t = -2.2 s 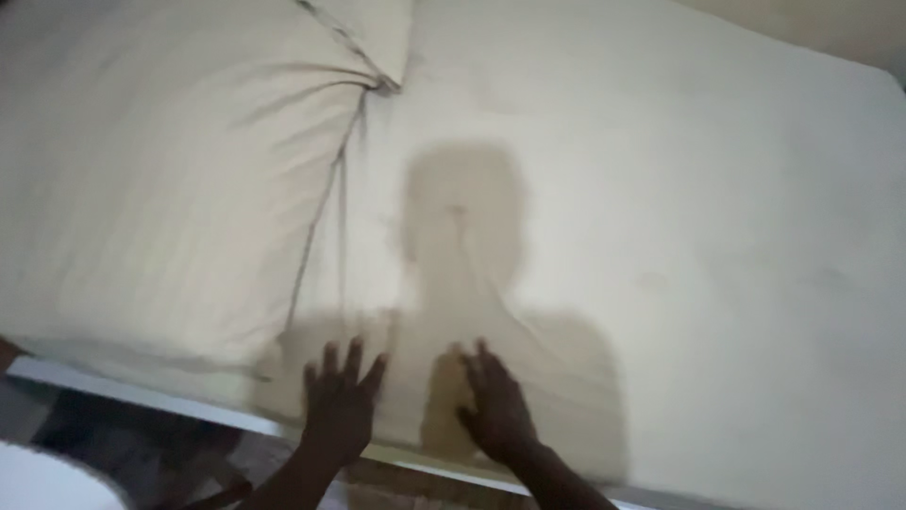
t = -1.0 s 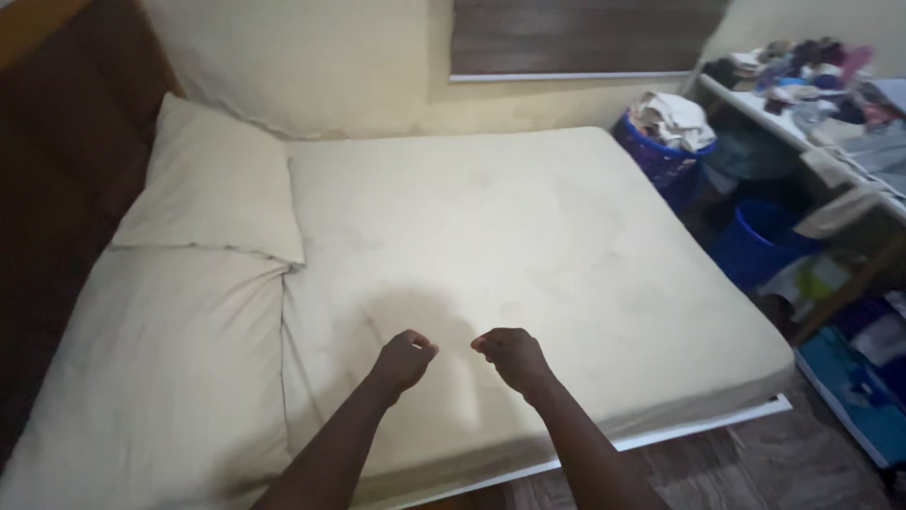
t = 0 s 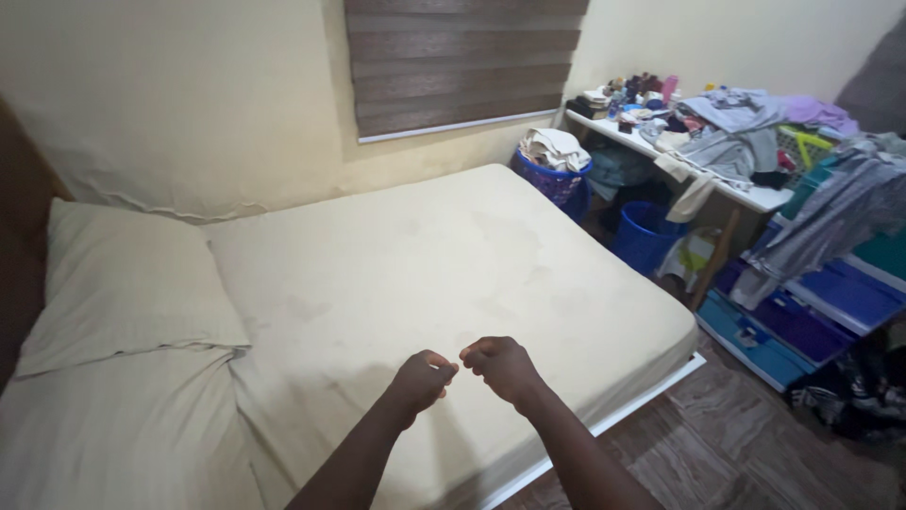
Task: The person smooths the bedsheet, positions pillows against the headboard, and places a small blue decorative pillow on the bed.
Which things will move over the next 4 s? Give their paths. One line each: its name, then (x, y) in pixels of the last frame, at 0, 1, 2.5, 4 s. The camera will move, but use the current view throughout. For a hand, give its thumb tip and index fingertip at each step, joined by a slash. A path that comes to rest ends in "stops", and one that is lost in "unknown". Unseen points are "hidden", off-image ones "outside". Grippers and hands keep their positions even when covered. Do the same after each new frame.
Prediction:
left hand: (457, 366)/(450, 371) (623, 340)/(610, 348) (819, 285)/(806, 293) (829, 173)/(821, 180)
right hand: (467, 356)/(465, 361) (621, 328)/(622, 348) (831, 272)/(827, 289) (830, 166)/(828, 179)

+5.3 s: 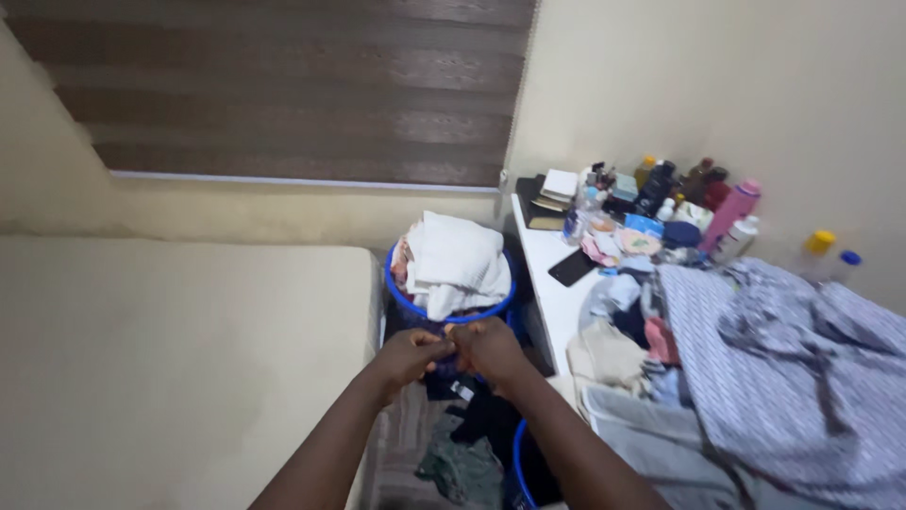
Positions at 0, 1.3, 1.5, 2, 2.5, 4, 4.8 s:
left hand: (451, 347)/(445, 355) (319, 232)/(315, 246) (309, 240)/(306, 254) (274, 290)/(270, 299) (221, 332)/(225, 350) (323, 241)/(327, 253) (275, 342)/(282, 356)
right hand: (449, 329)/(457, 357) (311, 220)/(333, 234) (301, 230)/(326, 243) (263, 273)/(289, 291) (251, 280)/(267, 292) (348, 218)/(349, 224) (295, 285)/(294, 287)

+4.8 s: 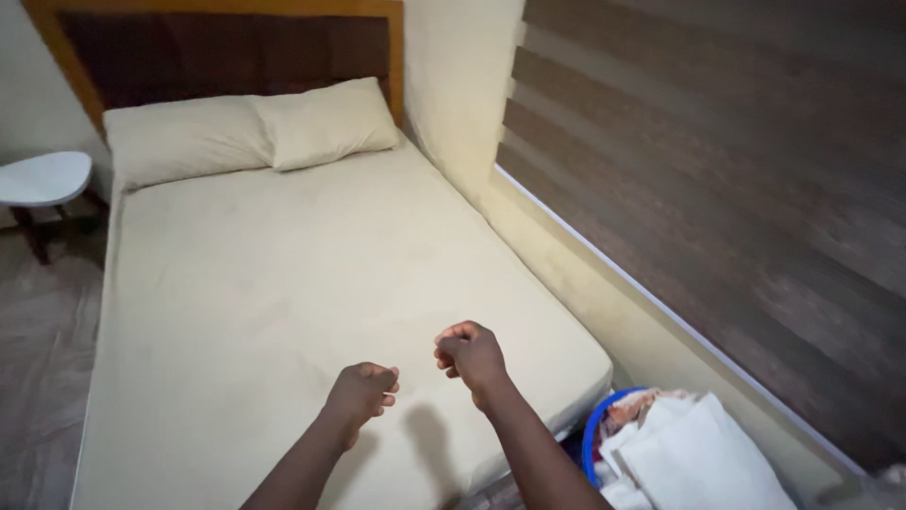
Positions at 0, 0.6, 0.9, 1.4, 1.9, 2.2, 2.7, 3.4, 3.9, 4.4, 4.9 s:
left hand: (398, 366)/(397, 379) (375, 384)/(374, 393) (270, 395)/(277, 397) outside outside outside outside outside outside outside outside
right hand: (444, 341)/(444, 341) (428, 390)/(412, 379) (316, 386)/(306, 382) outside outside outside outside outside outside outside outside

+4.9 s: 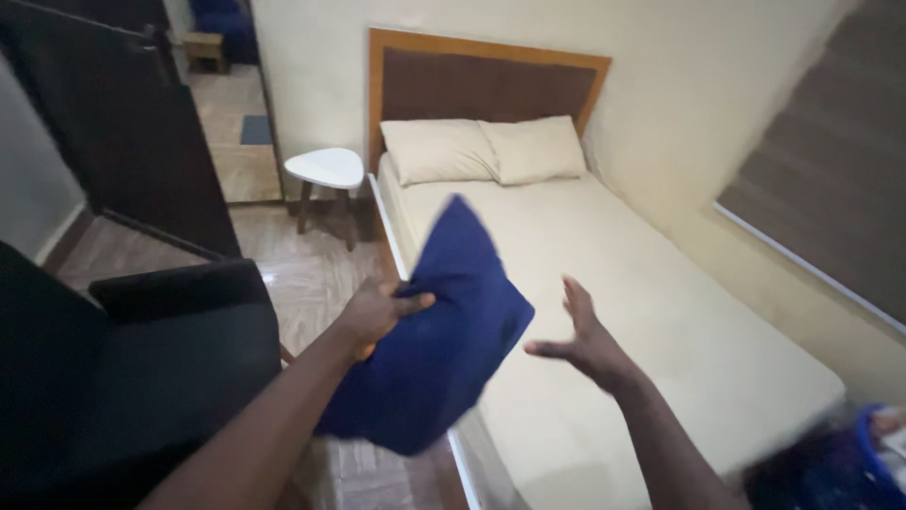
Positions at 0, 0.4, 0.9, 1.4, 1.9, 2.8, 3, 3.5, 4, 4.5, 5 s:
blue square throw pillow: (432, 337) (418, 363) (445, 322) (467, 341) (489, 342) (474, 342) (484, 341) (471, 304) (473, 350) (475, 316) (482, 338)
left hand: (423, 297)/(417, 294) (420, 272)/(412, 268) (376, 269)/(399, 288) (427, 266)/(438, 274) (459, 364)/(484, 359) (466, 359)/(477, 333) (454, 352)/(468, 344) (455, 315)/(461, 287) (421, 296)/(377, 268) (421, 295)/(429, 292) (460, 314)/(472, 303)
right hand: (530, 350)/(571, 291) (495, 321)/(506, 307) (558, 294)/(536, 302) (547, 324)/(545, 317) (518, 334)/(522, 311) (521, 346)/(538, 316) (501, 364)/(512, 316) (572, 307)/(636, 282) (506, 316)/(529, 302) (563, 301)/(549, 295) (541, 340)/(543, 323)

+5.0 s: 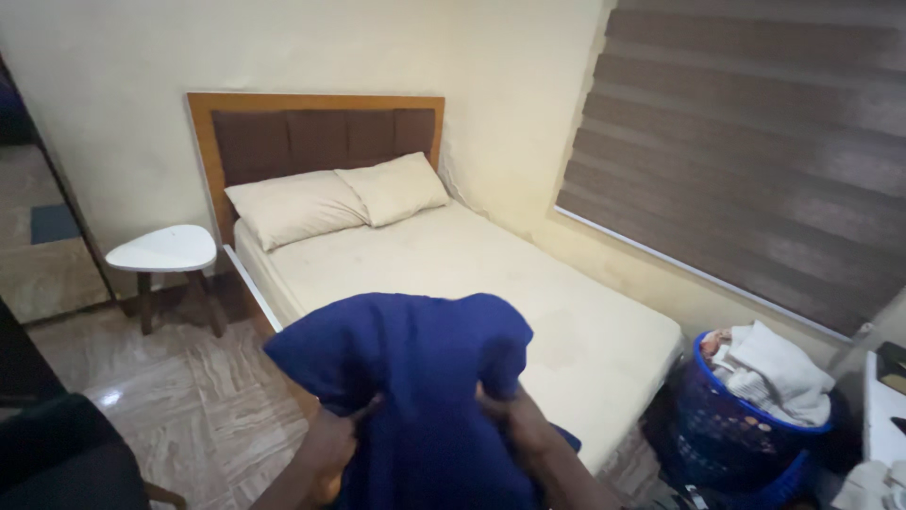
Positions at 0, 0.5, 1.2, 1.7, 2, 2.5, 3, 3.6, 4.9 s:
blue square throw pillow: (422, 411) (434, 416) (429, 404) (412, 439) (421, 415) (423, 402) (425, 395) (395, 401) (444, 368)
left hand: (391, 393)/(396, 375) (418, 394)/(413, 372) (401, 389)/(399, 376) (390, 392)/(364, 355) (328, 407)/(302, 385) (353, 383)/(380, 384) (385, 390)/(387, 375) (377, 361)/(397, 362) (344, 386)/(331, 383)
right hand: (474, 387)/(468, 368) (459, 392)/(465, 361) (507, 367)/(557, 334) (461, 381)/(474, 364) (509, 327)/(498, 330) (471, 401)/(468, 365) (463, 368)/(465, 349) (430, 388)/(440, 349) (535, 332)/(535, 322)

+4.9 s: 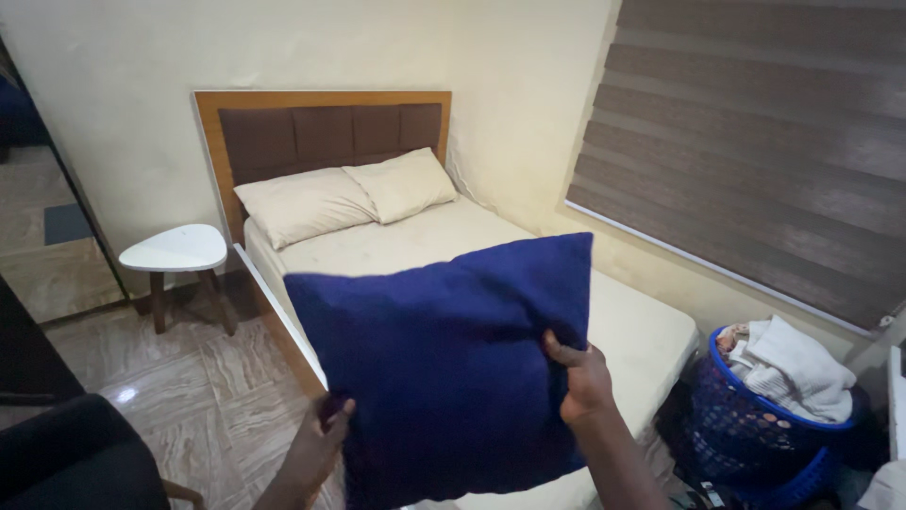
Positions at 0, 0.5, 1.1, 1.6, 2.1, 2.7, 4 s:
blue square throw pillow: (450, 375) (437, 394) (421, 413) (445, 392) (439, 422) (457, 373) (289, 259)
left hand: (348, 395)/(334, 392) (387, 391)/(390, 380) (391, 396)/(399, 388) (353, 357)/(357, 349) (457, 367)/(450, 356) (355, 378)/(301, 378) (223, 228)/(222, 241)
right hand: (543, 338)/(542, 327) (502, 369)/(482, 360) (468, 394)/(468, 367) (536, 374)/(547, 369) (498, 437)/(509, 377) (532, 353)/(528, 331) (346, 226)/(353, 227)

